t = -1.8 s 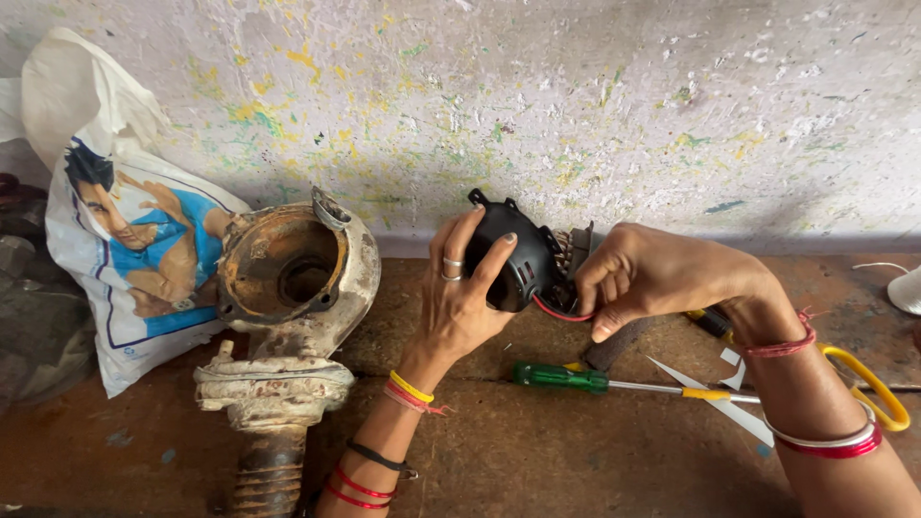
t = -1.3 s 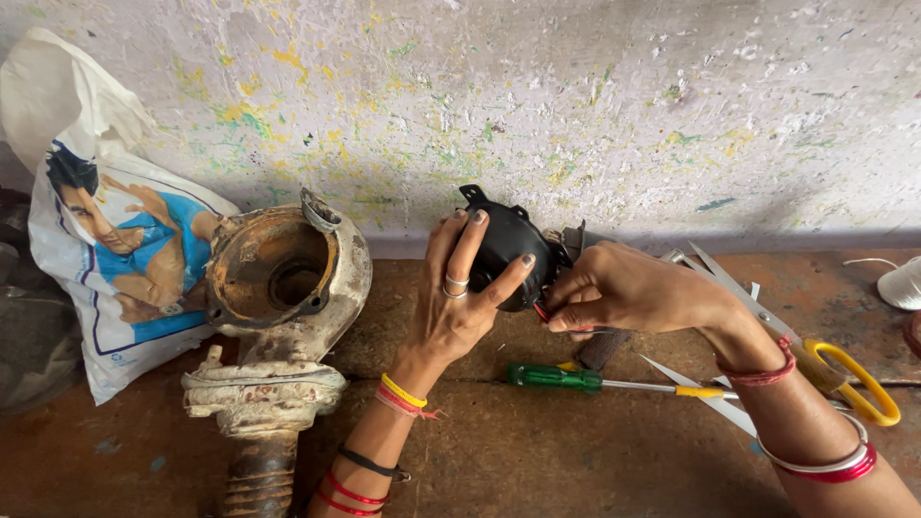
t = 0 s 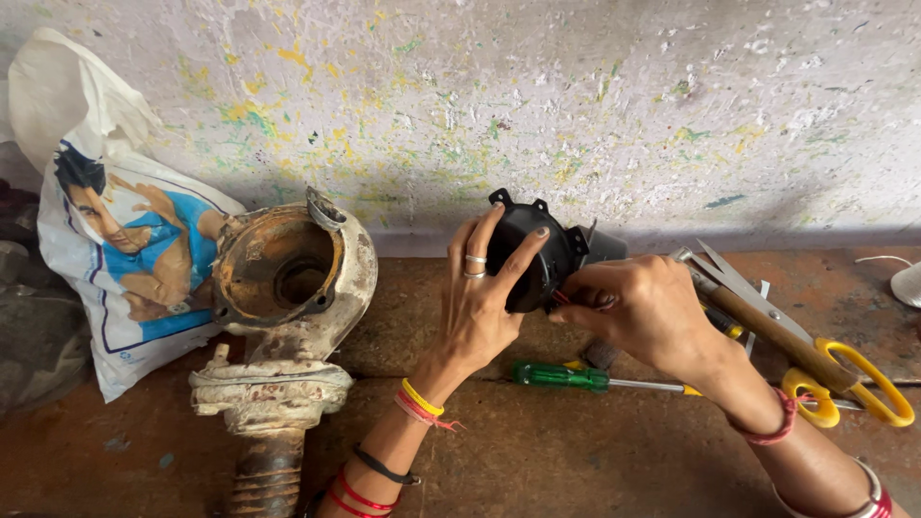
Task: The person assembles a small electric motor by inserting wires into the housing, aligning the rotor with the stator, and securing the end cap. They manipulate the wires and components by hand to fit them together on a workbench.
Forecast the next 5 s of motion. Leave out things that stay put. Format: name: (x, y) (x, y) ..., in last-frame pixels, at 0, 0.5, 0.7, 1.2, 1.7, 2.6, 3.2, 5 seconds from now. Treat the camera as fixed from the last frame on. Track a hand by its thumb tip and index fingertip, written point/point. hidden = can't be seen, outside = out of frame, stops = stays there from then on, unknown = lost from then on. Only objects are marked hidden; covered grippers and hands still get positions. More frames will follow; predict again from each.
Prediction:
black motor end cap: (527, 255) (536, 256) (534, 255) (504, 259) (486, 255) (493, 251) (508, 275) (506, 271)
black motor housing with copper-wound stator: (599, 255) (599, 255) (599, 255) (565, 265) (559, 269) (572, 274) (576, 292) (579, 307)
red and black motor wires: (558, 299) (563, 302) (565, 297) (540, 295) (513, 286) (467, 266) (480, 267) (483, 267)
left hand: (528, 295)/(543, 235) (526, 296)/(547, 234) (537, 297)/(536, 221) (525, 307)/(491, 210) (493, 305)/(481, 209) (465, 234)/(471, 210) (474, 241)/(483, 239) (470, 247)/(479, 239)
right hand: (564, 313)/(565, 292) (565, 321)/(568, 312) (584, 312)/(576, 302) (576, 316)/(579, 222) (556, 327)/(577, 225) (568, 316)/(585, 229) (577, 336)/(582, 241) outside/(537, 480)

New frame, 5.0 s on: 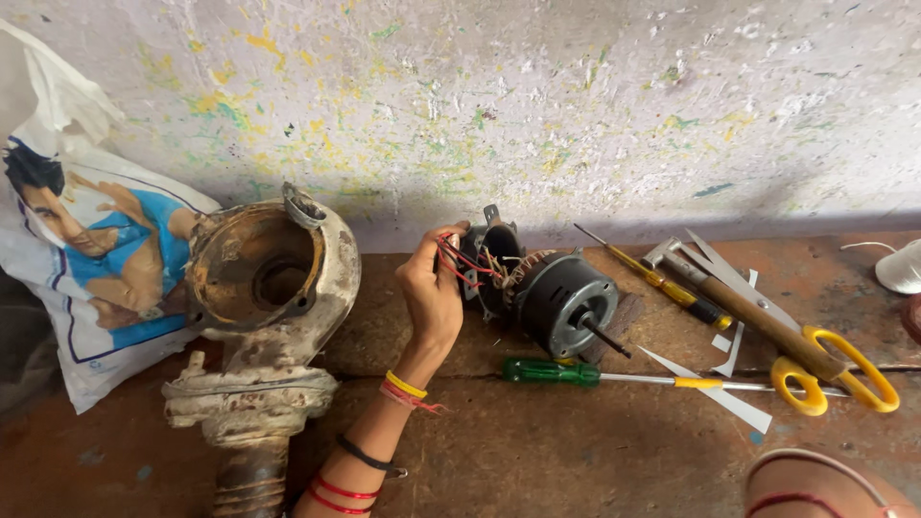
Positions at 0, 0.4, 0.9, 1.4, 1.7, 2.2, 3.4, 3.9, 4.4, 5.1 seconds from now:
black motor end cap: (489, 263) (490, 259) (489, 262) (503, 252) (502, 254) (497, 242) (492, 249) (500, 248) (501, 249) (496, 256)
red and black motor wires: (465, 260) (463, 247) (443, 245) (454, 218) (468, 203) (486, 199) (501, 199) (501, 196) (498, 194) (496, 204)
left hand: (451, 240)/(460, 231) (453, 232)/(455, 225) (454, 226)/(461, 219) (469, 222)/(439, 199) (469, 235)/(464, 213) (502, 257)/(483, 209) (487, 266)/(485, 209) (488, 275)/(489, 214) (517, 278)/(493, 212) (514, 296)/(509, 220)
right hand: outside/(524, 484) (571, 260)/(577, 204) (555, 267)/(559, 219) (482, 210)/(473, 202) (493, 205)/(488, 198) (504, 203)/(496, 193) (501, 218)/(490, 196) (505, 213)/(522, 196) (504, 214)/(520, 206) (505, 220)/(502, 208)

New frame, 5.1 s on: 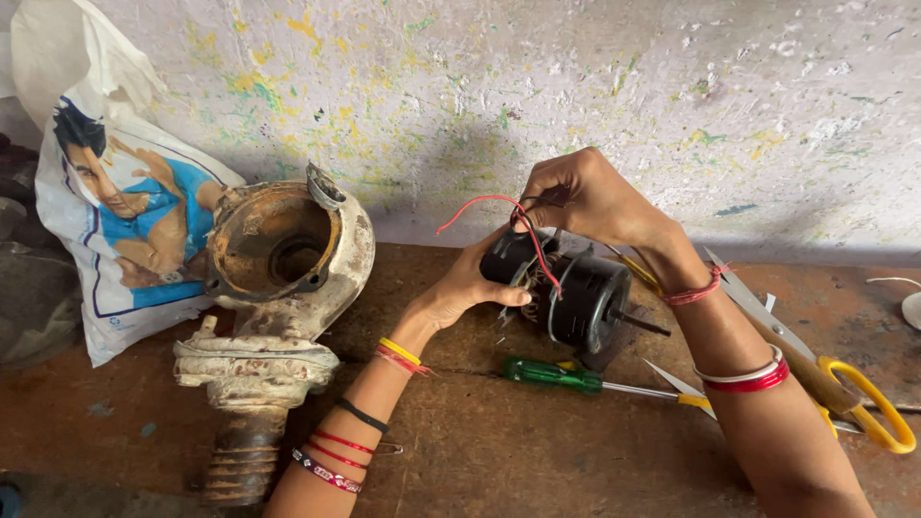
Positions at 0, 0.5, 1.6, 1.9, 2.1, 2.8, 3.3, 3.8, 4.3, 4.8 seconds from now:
black motor end cap: (512, 260) (509, 266) (502, 263) (499, 264) (499, 261) (499, 268) (492, 264) (497, 271) (519, 287) (521, 292)
black motor housing with copper-wound stator: (584, 301) (584, 301) (584, 301) (578, 306) (574, 304) (573, 310) (571, 286) (576, 285) (592, 255) (589, 251)
red and black motor wires: (517, 209) (516, 217) (497, 224) (494, 225) (482, 229) (482, 230) (469, 227) (476, 234) (476, 248) (474, 249)
left hand: (526, 302)/(529, 226) (522, 310)/(525, 230) (516, 315)/(513, 223) (515, 314)/(510, 227) (514, 309)/(509, 229) (514, 309)/(506, 231) (514, 301)/(505, 238) (493, 296)/(503, 230) (506, 288)/(516, 238) (508, 278)/(518, 243)
right hand: (524, 226)/(522, 213) (528, 218)/(507, 206) (639, 258)/(613, 203) (624, 351)/(626, 247) (610, 325)/(641, 260) (580, 374)/(633, 259) (585, 329)/(621, 267) (552, 306)/(606, 249) (554, 296)/(616, 204) (555, 284)/(604, 204)

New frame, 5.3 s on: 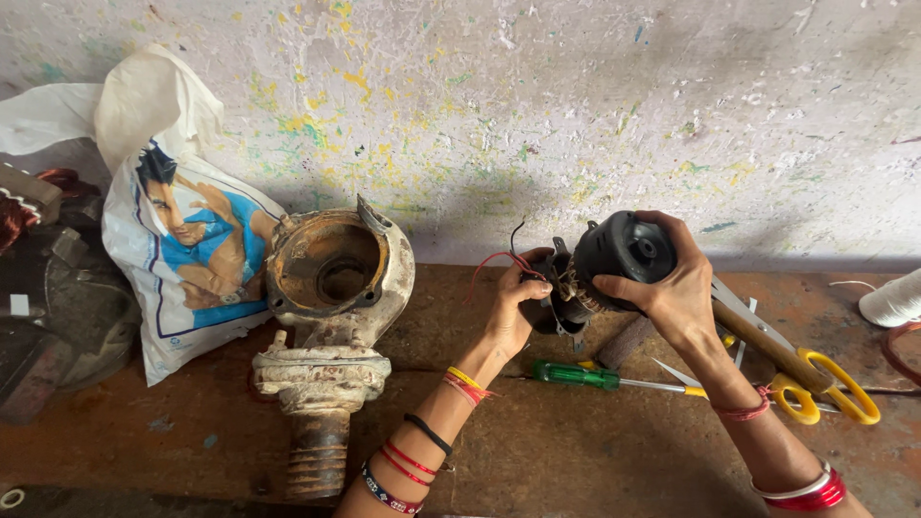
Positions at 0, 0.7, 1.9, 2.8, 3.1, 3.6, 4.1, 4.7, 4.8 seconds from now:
black motor end cap: (551, 295) (561, 298) (542, 283) (533, 280) (526, 278) (527, 279) (531, 282) (594, 247) (603, 240)
black motor housing with copper-wound stator: (620, 260) (642, 270) (616, 292) (605, 292) (603, 291) (602, 287) (597, 290) (626, 283) (622, 284)
metal rotor with shaft: (571, 307) (582, 312) (561, 311) (548, 309) (542, 308) (543, 308) (547, 312) hidden hidden
red and black motor wires: (514, 259) (533, 259) (532, 252) (525, 243) (518, 243) (518, 242) (527, 245) (638, 198) (653, 196)
left hand: (543, 288)/(551, 254) (557, 298)/(563, 263) (558, 305)/(553, 254) (545, 295)/(541, 250) (531, 293)/(535, 247) (534, 292)/(536, 244) (549, 294)/(543, 245) (644, 257)/(598, 220) (650, 253)/(603, 209)
right hand: (600, 284)/(636, 220) (632, 285)/(661, 232) (631, 290)/(639, 261) (621, 298)/(630, 248) (633, 337)/(624, 254) (602, 313)/(645, 242) (581, 334)/(630, 251) (626, 301)/(661, 252) (626, 297)/(652, 255)

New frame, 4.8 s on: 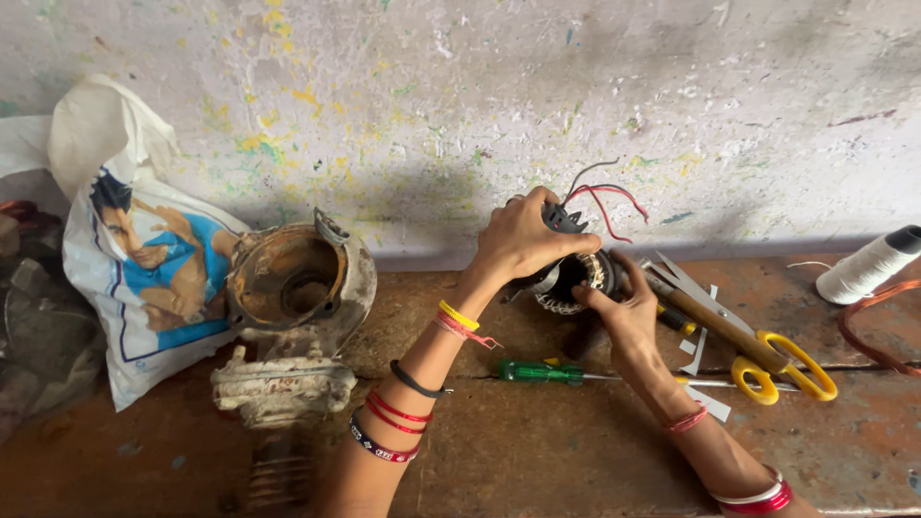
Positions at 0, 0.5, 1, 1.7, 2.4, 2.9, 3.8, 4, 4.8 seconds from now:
black motor end cap: (551, 239) (553, 242) (573, 227) (586, 216) (585, 213) (590, 214) (589, 213) (589, 213) (581, 197)
metal rotor with shaft: hidden hidden hidden hidden (607, 254) (611, 254) (608, 253) (607, 253) (591, 236)
red and black motor wires: (594, 194) (612, 181) (639, 189) (642, 182) (639, 188) (644, 188) (641, 187) stops
left hand: (593, 249)/(552, 209) (601, 232)/(566, 210) (631, 223)/(585, 205) (587, 229)/(562, 185) (593, 227)/(577, 184) (598, 221)/(579, 187) (597, 220)/(580, 187) (598, 219)/(580, 188) (566, 185)/(571, 197)
right hand: (578, 293)/(605, 251) (555, 306)/(602, 245) (558, 267)/(575, 241) (590, 252)/(599, 232) (592, 258)/(602, 242) (595, 254)/(603, 238) (593, 256)/(603, 238) (593, 256)/(603, 238) (576, 257)/(594, 226)

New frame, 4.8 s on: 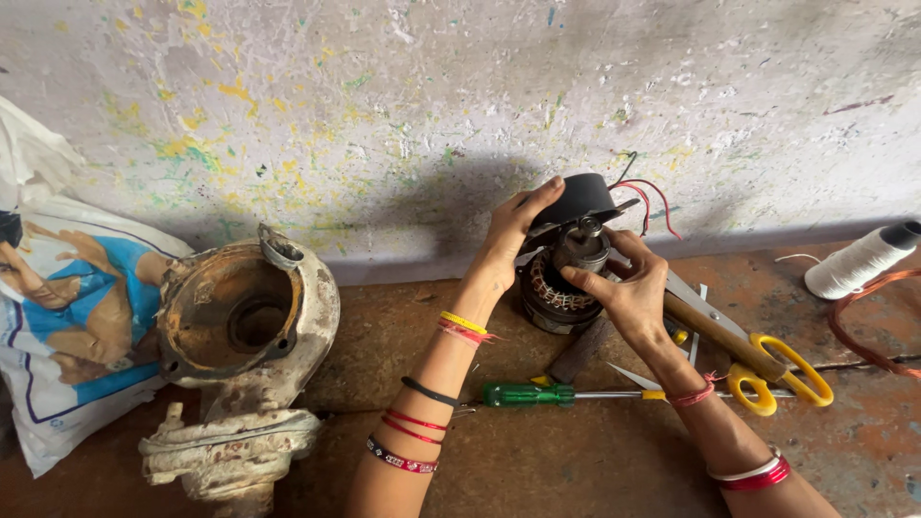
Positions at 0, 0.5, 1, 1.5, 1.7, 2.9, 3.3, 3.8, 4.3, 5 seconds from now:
metal rotor with shaft: (584, 248) (591, 247) (600, 243) (593, 245) (586, 248) (590, 250) (596, 249) (598, 247) (602, 244) (606, 242)
left hand: (556, 192)/(559, 200) (536, 181)/(556, 189) (525, 189)/(529, 185) (523, 186)/(544, 193) (521, 184)/(552, 193) (592, 337)/(508, 226) (592, 334)/(506, 234) (588, 327)/(526, 233) (591, 319)/(544, 242) (591, 313)/(543, 240)
right hand: (569, 272)/(587, 235) (579, 269)/(595, 233) (587, 262)/(598, 232) (577, 270)/(593, 236) (574, 272)/(593, 233) (575, 271)/(587, 243) (580, 270)/(592, 242) (583, 267)/(596, 238) (588, 265)/(605, 238) (588, 270)/(607, 236)

